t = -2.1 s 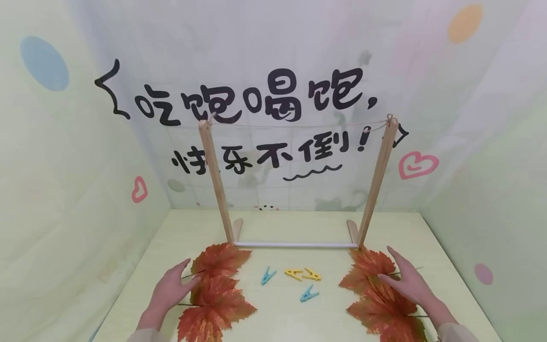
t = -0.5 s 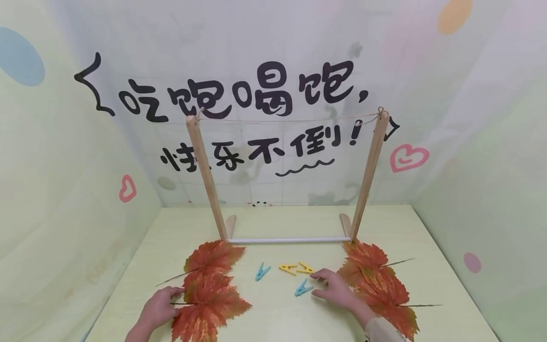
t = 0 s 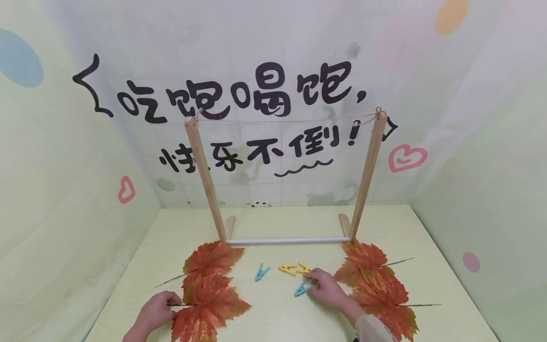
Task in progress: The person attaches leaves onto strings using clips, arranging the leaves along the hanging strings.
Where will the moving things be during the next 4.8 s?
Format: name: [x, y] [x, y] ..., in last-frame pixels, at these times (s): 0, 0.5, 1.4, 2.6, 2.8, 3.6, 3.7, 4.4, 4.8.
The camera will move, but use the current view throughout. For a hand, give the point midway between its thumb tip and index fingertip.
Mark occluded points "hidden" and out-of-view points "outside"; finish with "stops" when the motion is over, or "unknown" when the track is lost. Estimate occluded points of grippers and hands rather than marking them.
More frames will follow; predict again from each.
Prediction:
red-orange maple leaf: [208, 308] [208, 308] [218, 304] [258, 241] [261, 237] [266, 234] [270, 232] [264, 215] [263, 210]
blue clothespin: [302, 289] [302, 289] [301, 288] [304, 269] [305, 266] [305, 265] [305, 265] [302, 262] [296, 250]
left hand: [171, 307] [169, 307] [176, 304] [218, 240] [222, 231] [230, 220] [230, 219] [230, 202] [229, 189]
right hand: [296, 282] [297, 283] [297, 285] [300, 267] [300, 265] [299, 264] [299, 264] [297, 260] [293, 249]

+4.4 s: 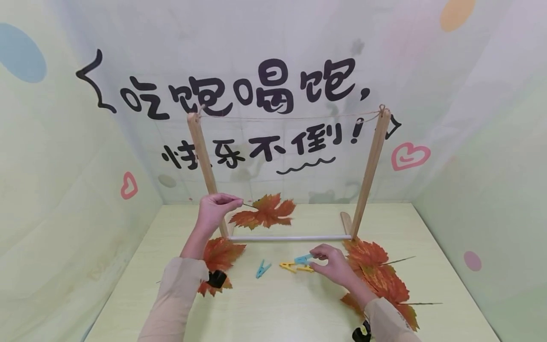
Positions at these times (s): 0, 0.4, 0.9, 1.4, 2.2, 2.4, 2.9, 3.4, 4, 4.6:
red-orange maple leaf: [266, 213] [265, 208] [264, 206] [257, 201] [253, 177] [253, 175] [248, 172] [248, 171] stops
blue clothespin: [303, 259] [298, 248] [291, 226] [285, 199] [271, 148] [271, 144] [260, 124] [248, 117] [243, 115] [239, 116]
left hand: [233, 199] [231, 186] [235, 184] [235, 174] [230, 137] [230, 133] [229, 129] [229, 128] stops
right hand: [299, 258] [295, 246] [290, 225] [285, 196] [272, 146] [272, 140] [260, 123] [246, 117] [241, 114] [238, 115]

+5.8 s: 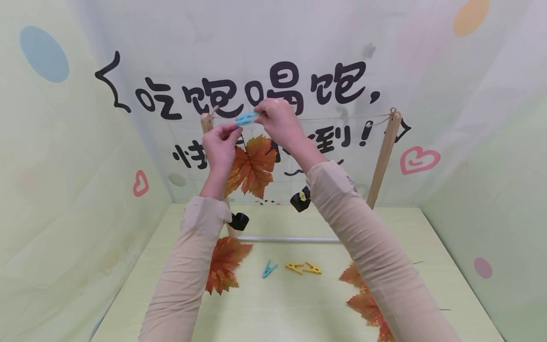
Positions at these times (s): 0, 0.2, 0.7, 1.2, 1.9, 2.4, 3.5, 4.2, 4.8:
left hand: [232, 127] [230, 127] [228, 127] [228, 128] [220, 132] [225, 167] [185, 255] [173, 268] [175, 274]
right hand: [245, 116] [242, 116] [241, 114] [243, 112] [262, 114] [295, 153] [324, 242] [309, 264] [304, 261]

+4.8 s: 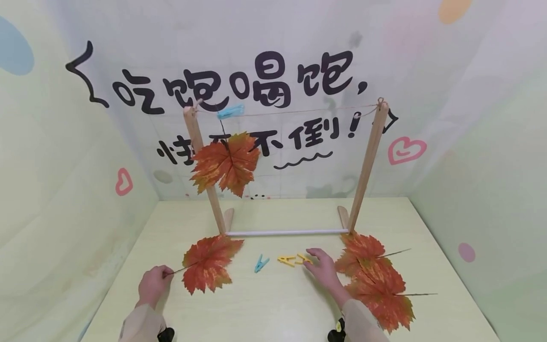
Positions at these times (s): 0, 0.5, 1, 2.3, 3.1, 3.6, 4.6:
red-orange maple leaf: [210, 261] [215, 261] [215, 266] [236, 248] [258, 195] [266, 167] [266, 167]
yellow clothespin: [304, 259] [305, 259] [303, 260] [308, 239] [302, 185] [295, 150] [278, 111]
left hand: [164, 274] [169, 274] [167, 266] [205, 220] [237, 166] [247, 133] [249, 122]
right hand: [295, 255] [292, 256] [289, 258] [292, 236] [293, 183] [289, 149] [274, 110]

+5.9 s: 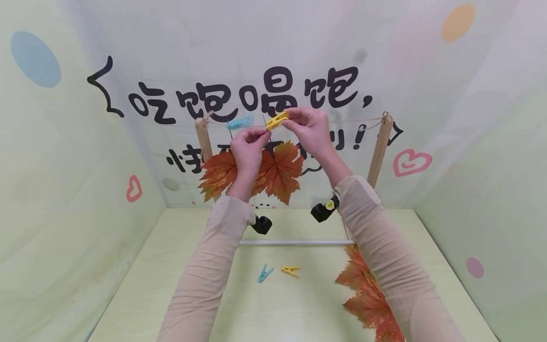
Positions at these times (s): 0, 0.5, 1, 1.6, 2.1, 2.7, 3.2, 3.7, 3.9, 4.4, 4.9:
red-orange maple leaf: [373, 312] [373, 312] [373, 312] [373, 312] [373, 312] [373, 312] [373, 312] [373, 312] [373, 312] [373, 312] [375, 291]
left hand: [259, 130] [259, 130] [259, 130] [258, 131] [253, 136] [277, 179] [305, 234] [328, 278] [333, 291] [340, 302] [340, 303]
right hand: [274, 118] [271, 117] [271, 117] [277, 115] [287, 121] [318, 153] [343, 191] [366, 231] [369, 243] [369, 256] [367, 259]

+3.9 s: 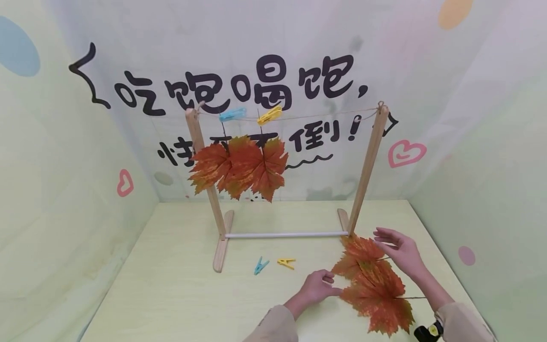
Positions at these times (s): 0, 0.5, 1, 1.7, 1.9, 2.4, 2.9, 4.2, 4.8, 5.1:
red-orange maple leaf: [378, 298] [378, 298] [374, 290] [358, 285] [350, 285] [325, 287] [303, 287] [295, 287] stops
left hand: [328, 284] [335, 294] [335, 295] [316, 286] [306, 288] [283, 287] [260, 290] [327, 293] [320, 281] [312, 270]
right hand: [364, 235] [363, 248] [362, 251] [356, 252] [355, 252] [354, 254] [352, 256] [346, 256] [345, 253] [341, 249]

